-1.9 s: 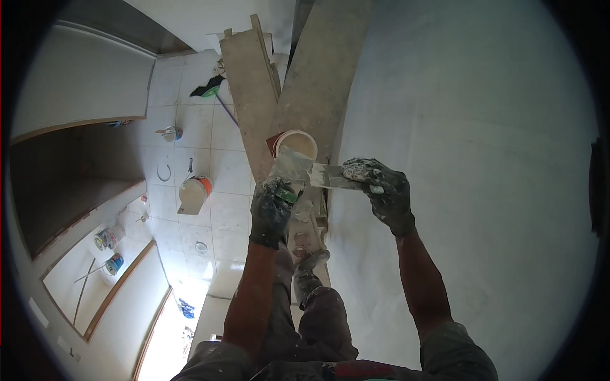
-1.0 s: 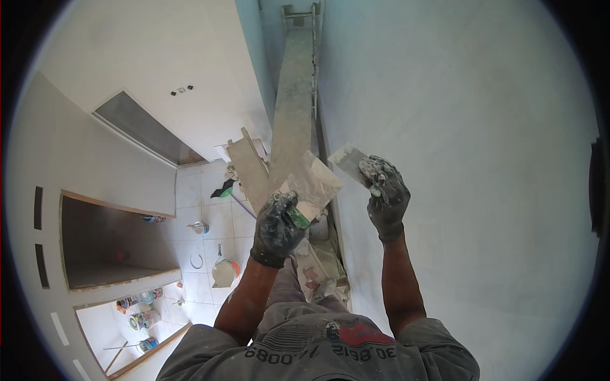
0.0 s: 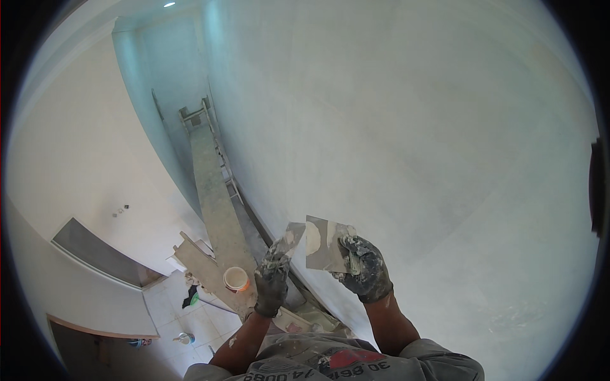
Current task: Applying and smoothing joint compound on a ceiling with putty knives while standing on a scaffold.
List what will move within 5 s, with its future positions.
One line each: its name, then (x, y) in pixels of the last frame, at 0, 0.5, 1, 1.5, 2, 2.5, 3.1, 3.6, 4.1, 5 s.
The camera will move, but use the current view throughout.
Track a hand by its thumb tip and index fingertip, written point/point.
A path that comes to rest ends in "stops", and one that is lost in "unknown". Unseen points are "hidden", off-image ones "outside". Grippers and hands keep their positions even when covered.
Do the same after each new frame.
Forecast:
steel putty knife with green grip: (290, 241) (292, 269) (302, 259) (321, 270) (271, 300) (291, 268) (280, 249) (260, 235) (257, 233) (248, 239)
wide plaster-crusted steel putty knife: (329, 245) (334, 236) (338, 233) (347, 280) (333, 287) (383, 296) (447, 298) (456, 270) (453, 245) (400, 208)
left hand: (284, 265)/(289, 252) (283, 288)/(287, 277) (302, 285)/(299, 275) (303, 291)/(305, 275) (278, 301)/(277, 302) (282, 279)/(286, 275) (274, 254)/(277, 252) (250, 243)/(254, 238) (247, 237)/(249, 237) (237, 246)/(241, 241)
right hand: (332, 267)/(340, 242) (333, 259)/(347, 235) (355, 261)/(357, 242) (353, 296)/(357, 273) (354, 298)/(349, 285) (386, 308)/(386, 297) (443, 299)/(452, 295) (439, 273)/(458, 271) (432, 244)/(455, 244) (397, 215)/(393, 220)

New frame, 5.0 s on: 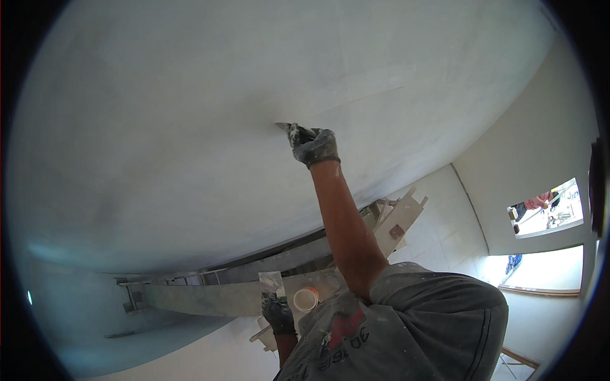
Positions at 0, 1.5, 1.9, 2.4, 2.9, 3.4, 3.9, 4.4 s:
steel putty knife with green grip: (273, 288) (283, 274) (269, 272) (266, 289) (274, 273) (281, 278) (273, 287) (278, 285)
wide plaster-crusted steel putty knife: (290, 130) (420, 56) (281, 80) (262, 129) (309, 96) (402, 94) (383, 131) (392, 130)
left hand: (278, 300)/(274, 295) (288, 284)/(284, 278) (275, 283)/(271, 279) (273, 299)/(269, 294) (277, 283)/(277, 279) (288, 288)/(283, 283) (277, 300)/(275, 294) (281, 300)/(278, 294)
right hand: (295, 135)/(298, 141) (411, 63)/(416, 49) (270, 109)/(280, 78) (274, 143)/(255, 129) (331, 104)/(311, 98) (406, 109)/(399, 93) (378, 139)/(386, 123) (390, 138)/(392, 125)

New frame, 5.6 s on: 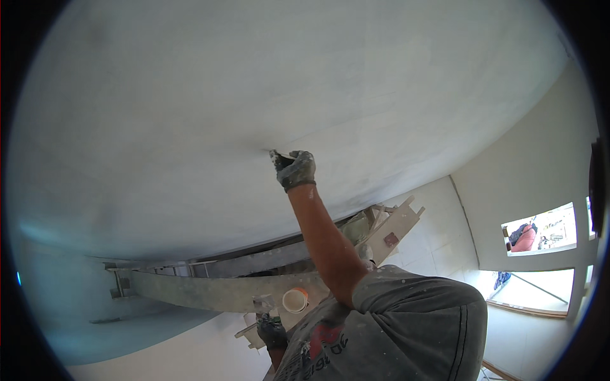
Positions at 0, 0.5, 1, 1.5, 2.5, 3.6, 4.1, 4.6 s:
steel putty knife with green grip: (265, 308) (274, 272) (275, 282) (259, 290) (265, 304) (289, 278) (286, 282) (264, 299)
wide plaster-crusted steel putty knife: (275, 157) (432, 101) (411, 98) (364, 118) (294, 151) (407, 114) (413, 132) (322, 156)
left hand: (272, 319)/(268, 313) (271, 292)/(270, 288) (279, 292)/(276, 288) (264, 301)/(265, 298) (274, 308)/(269, 304) (293, 288)/(289, 283) (290, 293)/(290, 290) (270, 312)/(267, 306)
right hand: (295, 149)/(290, 145) (425, 101)/(420, 101) (425, 93)/(418, 91) (355, 127)/(361, 112) (316, 147)/(307, 141) (420, 107)/(415, 106) (404, 141)/(412, 128) (317, 164)/(324, 154)

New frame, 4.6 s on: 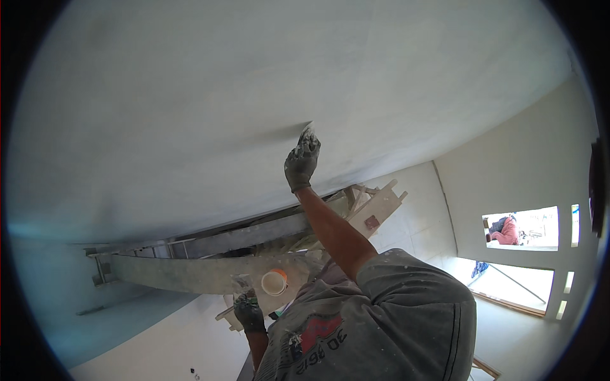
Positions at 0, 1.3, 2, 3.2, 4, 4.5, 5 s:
steel putty knife with green grip: (243, 287) (262, 267) (285, 253) (290, 235) (294, 234) (326, 223) (323, 211)
wide plaster-crusted steel putty knife: (308, 136) (417, 105) (427, 119) (411, 120) (354, 136) (349, 191) (343, 165)
left hand: (250, 300)/(246, 294) (267, 280)/(264, 273) (289, 266)/(288, 263) (295, 250)/(288, 244) (296, 248)/(290, 240) (324, 237)/(321, 229) (331, 229)/(322, 220)
right hand: (301, 145)/(309, 134) (427, 111)/(422, 102) (422, 123)/(425, 117) (396, 127)/(407, 119) (356, 149)/(356, 136) (358, 184)/(352, 185) (367, 185)/(362, 174)

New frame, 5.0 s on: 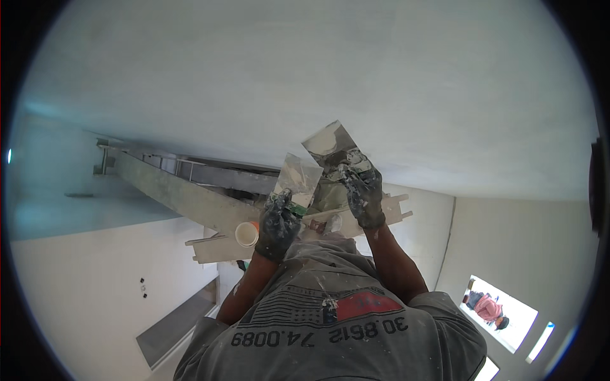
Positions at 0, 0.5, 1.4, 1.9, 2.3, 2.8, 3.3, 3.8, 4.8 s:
steel putty knife with green grip: (296, 185) (277, 193) (231, 206) (228, 224) (246, 251) (253, 239) (221, 223) (212, 212) (217, 179)
wide plaster-crusted steel putty knife: (335, 150) (325, 174) (331, 176) (343, 162) (299, 202) (297, 205) (299, 202) (296, 190) (336, 153)
small orange bucket with white rim: (248, 233) (248, 233) (248, 233) (248, 233) (248, 233) (246, 229) (226, 215) (227, 206) hidden
left hand: (296, 206)/(291, 193) (282, 209)/(284, 192) (233, 211)/(237, 203) (225, 230)/(223, 225) (251, 255)/(247, 256) (250, 243)/(254, 243) (221, 228)/(224, 223) (211, 216)/(214, 214) (218, 190)/(216, 182)
right hand: (351, 181)/(350, 167) (332, 191)/(330, 178) (330, 187)/(329, 183) (335, 173)/(337, 170) (299, 212)/(300, 207) (299, 208)/(298, 206) (300, 208)/(299, 204) (298, 196)/(296, 192) (328, 158)/(334, 152)

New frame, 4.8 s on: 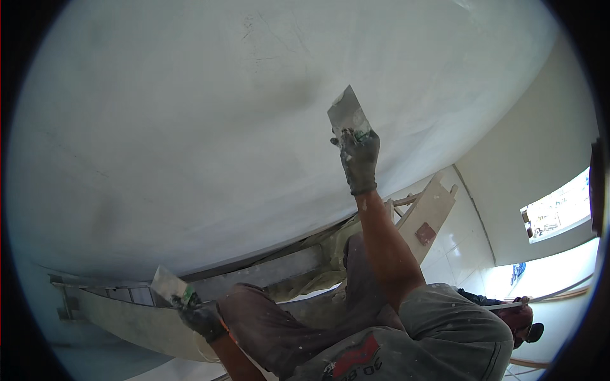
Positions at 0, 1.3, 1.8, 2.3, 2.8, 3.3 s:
steel putty knife with green grip: (173, 288) (253, 236) (247, 237) (254, 228) (254, 229) (246, 233)
wide plaster-crusted steel putty knife: (349, 116) (213, 126) (375, 82) (370, 108) outside (320, 91)
left hand: (180, 305)/(174, 293) (241, 244)/(247, 238) (238, 244)/(243, 239) (243, 235)/(249, 231) (244, 233)/(250, 231) (248, 244)/(247, 237)
right hand: (342, 132)/(343, 120) (204, 153)/(211, 126) (353, 94)/(370, 74) (358, 102)/(364, 93) outside (322, 116)/(324, 89)

